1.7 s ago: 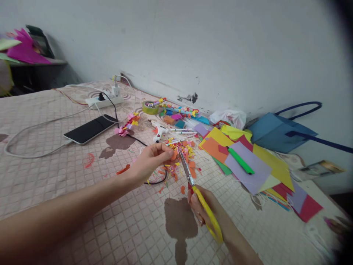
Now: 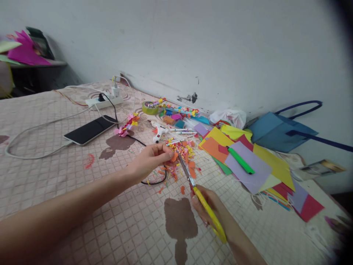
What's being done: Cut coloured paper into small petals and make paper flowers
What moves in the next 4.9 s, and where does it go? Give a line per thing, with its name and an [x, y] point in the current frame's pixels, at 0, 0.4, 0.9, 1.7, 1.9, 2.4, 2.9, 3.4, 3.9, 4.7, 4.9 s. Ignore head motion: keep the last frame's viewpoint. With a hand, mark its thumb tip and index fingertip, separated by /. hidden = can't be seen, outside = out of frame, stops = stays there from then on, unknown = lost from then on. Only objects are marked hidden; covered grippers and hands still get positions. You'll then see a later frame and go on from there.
yellow and red scissors: [195, 188] [216, 174] [208, 173] [206, 176] [207, 174] [196, 188] [192, 190] [190, 189] [190, 189] [217, 170] [216, 170]
small orange paper cutout: [174, 157] [175, 158] [178, 166] [189, 188] [187, 184] [177, 163] [175, 157] [175, 157] [174, 157] [178, 169] [179, 173]
left hand: [176, 153]/[172, 158] [177, 156]/[172, 160] [180, 166]/[176, 168] [191, 187]/[184, 188] [188, 182]/[182, 185] [179, 162]/[175, 165] [176, 156]/[173, 159] [176, 156]/[173, 159] [175, 156]/[172, 160] [180, 168]/[175, 171] [180, 172]/[176, 174]
right hand: [188, 196]/[192, 203] [213, 170]/[205, 183] [206, 173]/[198, 184] [189, 183]/[192, 182] [190, 183]/[194, 182] [186, 193]/[189, 199] [183, 195]/[190, 204] [181, 197]/[188, 203] [181, 196]/[187, 202] [212, 174]/[216, 179] [212, 175]/[216, 179]

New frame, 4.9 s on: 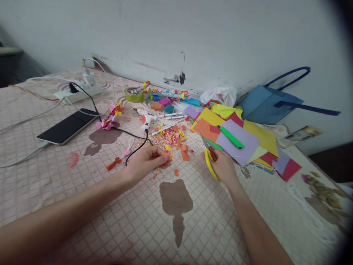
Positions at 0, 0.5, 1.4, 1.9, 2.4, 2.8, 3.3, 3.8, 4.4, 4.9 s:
yellow and red scissors: [207, 150] [208, 153] [211, 158] stops
small orange paper cutout: [169, 158] [171, 162] [177, 172] [183, 164] [176, 170] [176, 171] [175, 171] [178, 173] [181, 169] [178, 171]
left hand: [170, 157]/[166, 160] [171, 163]/[171, 166] [178, 173]/[175, 175] [176, 167]/[174, 166] [177, 171]/[174, 173] [176, 171]/[175, 169] [173, 168]/[174, 165] [163, 176]/[167, 179] [172, 172]/[172, 174] [177, 175]/[175, 175]
right hand: [204, 155]/[208, 158] [209, 157]/[215, 155] [181, 171]/[179, 174] [185, 165]/[184, 169] [177, 173]/[178, 177] [178, 170]/[179, 177] [183, 168]/[180, 175] [181, 175]/[178, 171] [178, 172]/[178, 174] [177, 168]/[178, 177]

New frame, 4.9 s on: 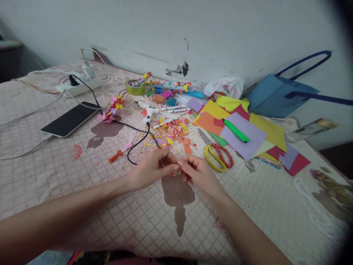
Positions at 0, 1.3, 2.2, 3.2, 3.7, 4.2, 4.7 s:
small orange paper cutout: [179, 163] [178, 163] [177, 160] [170, 158] [175, 164] [174, 164] [173, 159]
small orange paper cutout: [172, 174] [172, 174] [172, 174] [178, 163] [178, 167] [177, 166] [180, 162]
left hand: [179, 168]/[177, 168] [176, 164]/[178, 164] [176, 163]/[176, 160] [171, 158]/[168, 159] [179, 166]/[176, 166] [177, 164]/[175, 167] [172, 157]/[171, 161]
right hand: [179, 161]/[180, 170] [177, 166]/[179, 170] [181, 163]/[182, 168] [182, 164]/[182, 166] [179, 164]/[180, 166] [178, 162]/[181, 159] [182, 161]/[183, 155]

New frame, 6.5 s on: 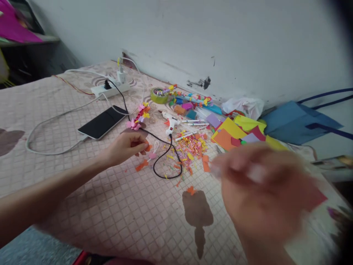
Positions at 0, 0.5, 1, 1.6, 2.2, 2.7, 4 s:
white hot glue gun: [172, 122] [169, 120] [184, 115] [188, 128] [183, 151] [178, 153] [177, 155]
small orange paper cutout: [148, 148] [141, 145] [141, 144] [142, 156] [143, 157] [142, 155] [140, 155]
left hand: [149, 146]/[147, 149] [143, 144]/[139, 148] [141, 144]/[138, 147] [140, 153]/[139, 156] [136, 157]/[141, 157] stops

